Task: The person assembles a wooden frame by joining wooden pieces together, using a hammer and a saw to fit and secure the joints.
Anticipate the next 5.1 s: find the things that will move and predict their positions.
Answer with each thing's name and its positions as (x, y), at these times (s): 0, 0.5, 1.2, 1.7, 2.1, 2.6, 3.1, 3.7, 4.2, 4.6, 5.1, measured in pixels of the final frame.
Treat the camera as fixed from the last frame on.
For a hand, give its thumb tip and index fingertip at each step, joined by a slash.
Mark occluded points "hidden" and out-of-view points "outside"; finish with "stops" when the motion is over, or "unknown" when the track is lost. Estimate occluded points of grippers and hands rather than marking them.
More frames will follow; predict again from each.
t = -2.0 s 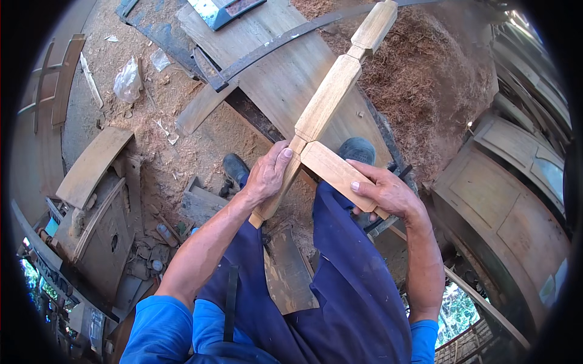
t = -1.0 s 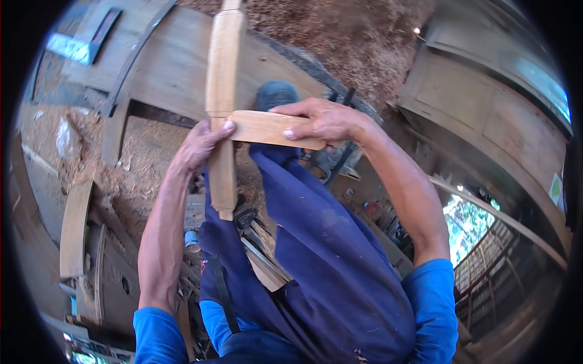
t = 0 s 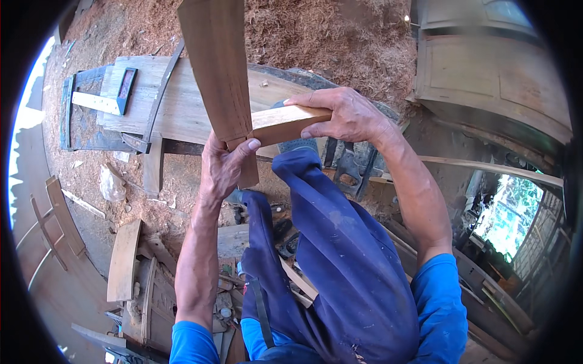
long carved wooden rail: (226, 91) (174, 102) (206, 30) (264, 91) (262, 97) (203, 107) (241, 132) (233, 132) stops
short wooden piece with tenons: (287, 123) (257, 130) (274, 98) (298, 161) (294, 165) (318, 160) (321, 119) (326, 123) (348, 120) (350, 131) (363, 132)
left hand: (257, 142)/(248, 125) (229, 152)/(222, 140) (229, 106)/(229, 91) (282, 158)/(261, 142) (279, 155)/(259, 156) (235, 150)/(234, 164) (250, 174)/(235, 175) (178, 167)/(171, 173) (191, 157)/(193, 128) (187, 152)/(185, 119) (157, 167)/(157, 170)
right hand: (306, 137)/(289, 101) (279, 143)/(270, 108) (291, 120)/(288, 75) (308, 173)/(305, 146) (304, 174)/(300, 151) (323, 169)/(320, 147) (325, 136)/(323, 128) (330, 142)/(329, 134) (350, 130)/(345, 130) (350, 140)/(346, 138) (366, 141)/(360, 140)

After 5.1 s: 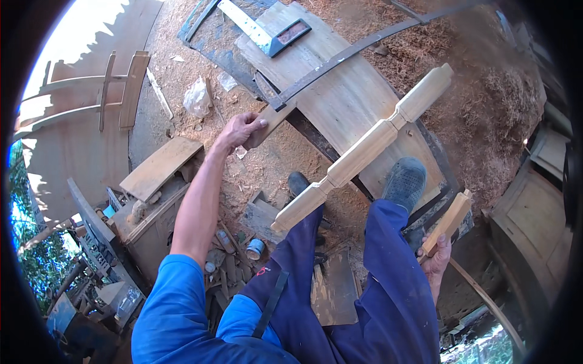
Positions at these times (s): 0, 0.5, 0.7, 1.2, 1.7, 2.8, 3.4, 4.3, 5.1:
long carved wooden rail: (363, 153) (363, 153) (363, 153) (363, 153) (363, 153) (361, 157) (339, 159) (222, 157) (250, 143)
short wooden piece with tenons: (446, 225) (429, 206) (425, 206) (425, 208) (419, 201) (413, 195) (438, 227) (428, 223) (427, 207)
left hand: (267, 123)/(261, 123) (259, 121)/(260, 125) (258, 124)/(256, 129) (252, 137)/(251, 142) (253, 146)/(253, 148) (355, 194)/(337, 165) (326, 194)/(312, 170) (248, 179)/(248, 170) (270, 180)/(253, 174)
right hand: (445, 234)/(439, 228) (428, 218)/(427, 207) (425, 222)/(422, 211) (425, 222)/(422, 216) (420, 217)/(418, 210) (409, 216)/(410, 207) (434, 240)/(431, 231) (425, 241)/(421, 231) (428, 224)/(423, 215)

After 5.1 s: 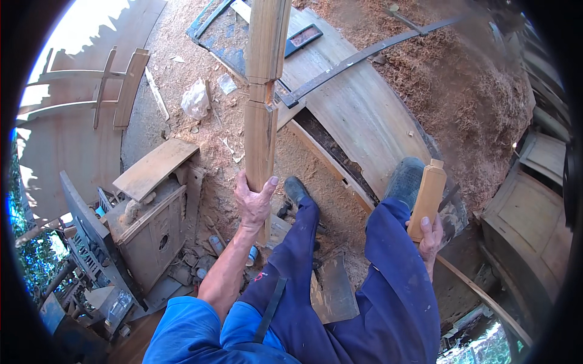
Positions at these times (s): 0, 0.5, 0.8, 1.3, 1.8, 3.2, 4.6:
long carved wooden rail: (261, 136) (221, 148) (239, 108) (261, 124) (236, 137) (340, 179) (340, 188)
short wooden piece with tenons: (426, 201) (413, 192) (417, 197) (425, 200) (422, 191) (448, 208) (402, 201)
left hand: (276, 177)/(257, 171) (240, 176)/(233, 160) (253, 150)/(240, 141) (257, 147)/(266, 148) (241, 162)/(242, 162) (310, 192)/(296, 187) (320, 198)/(328, 215)
right hand: (428, 216)/(422, 210) (417, 209)/(415, 196) (420, 213)/(416, 200) (427, 213)/(422, 203) (424, 207)/(421, 197) (450, 227)/(455, 210) (413, 222)/(419, 195)

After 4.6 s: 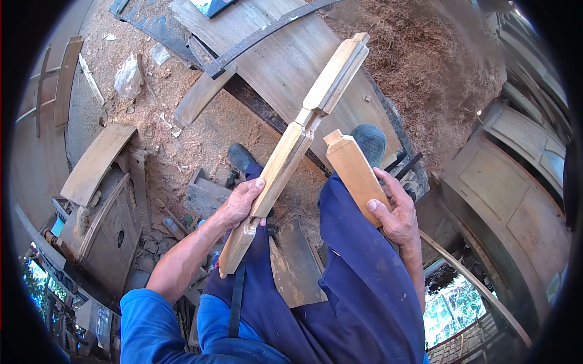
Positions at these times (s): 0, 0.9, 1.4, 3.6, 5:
long carved wooden rail: (282, 167) (287, 139) (279, 127) (296, 111) (300, 151)
short wooden piece with tenons: (357, 178) (386, 170) (376, 147) (331, 50) (319, 78)
left hand: (261, 177)/(273, 192) (246, 161)/(255, 141) (241, 137)/(257, 119) (328, 99)/(323, 85) (336, 113)/(326, 104)
right hand: (371, 203)/(377, 170) (394, 199)/(406, 172) (407, 178)/(399, 145) (329, 79)/(337, 42) (378, 148)/(371, 139)

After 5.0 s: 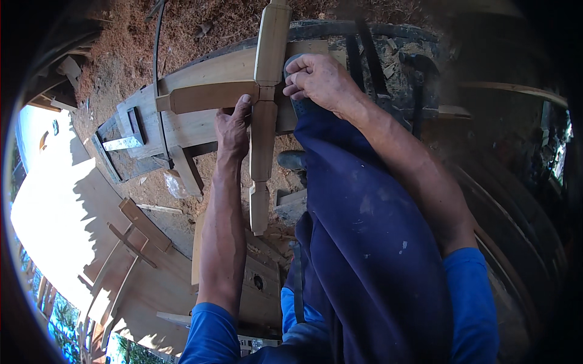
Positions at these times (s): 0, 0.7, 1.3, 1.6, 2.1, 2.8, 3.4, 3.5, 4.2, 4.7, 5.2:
long carved wooden rail: (262, 141) (277, 136) (272, 131) (276, 135) (285, 138) (294, 133) (267, 101) (268, 99) (270, 103) stops
short wooden piece with tenons: (210, 96) (189, 106) (170, 109) (161, 127) (178, 135) (193, 117) (182, 139) (187, 142) (233, 150) (237, 146) (213, 139)
left hand: (246, 96)/(245, 93) (231, 95)/(231, 85) (204, 104)/(215, 85) (169, 132)/(197, 88) (197, 147)/(213, 106) (183, 146)/(197, 136) (181, 182)/(180, 185) (189, 181)/(187, 185) (242, 147)/(261, 131) (235, 161)/(260, 126) (200, 169)/(234, 134)
right hand: (295, 76)/(289, 74) (266, 73)/(266, 44) (249, 71)/(250, 35) (263, 72)/(249, 39) (282, 77)/(259, 43) (306, 54)/(279, 33) (261, 39)/(259, 36) (250, 40)/(253, 38) (218, 173)/(190, 151) (236, 166)/(197, 147) (241, 191)/(224, 195)

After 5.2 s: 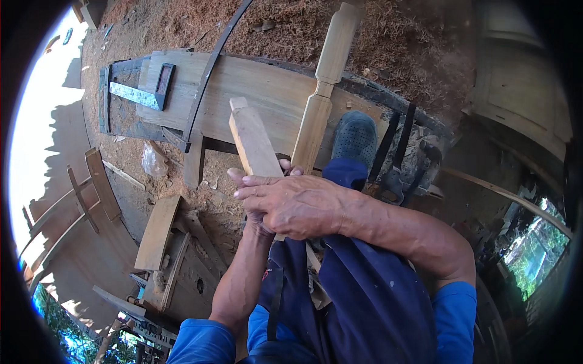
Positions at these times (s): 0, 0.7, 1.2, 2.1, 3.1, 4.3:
short wooden piece with tenons: (255, 148) (279, 112) (294, 114) (256, 121) (271, 126) (271, 126)
flat dark metal blade: (385, 142) (385, 142) (399, 130) (372, 117) (223, 92) (236, 294)
left hand: (232, 171)/(280, 154) (278, 124)/(288, 131) (283, 108)/(281, 76) (264, 132)/(254, 102) (250, 106)/(240, 125) (247, 306)/(246, 312)
right hand: (276, 212)/(259, 211) (385, 142)/(391, 131) (397, 135)/(399, 134) (371, 133)/(367, 137) (425, 169)/(433, 164) (407, 174)/(422, 164)

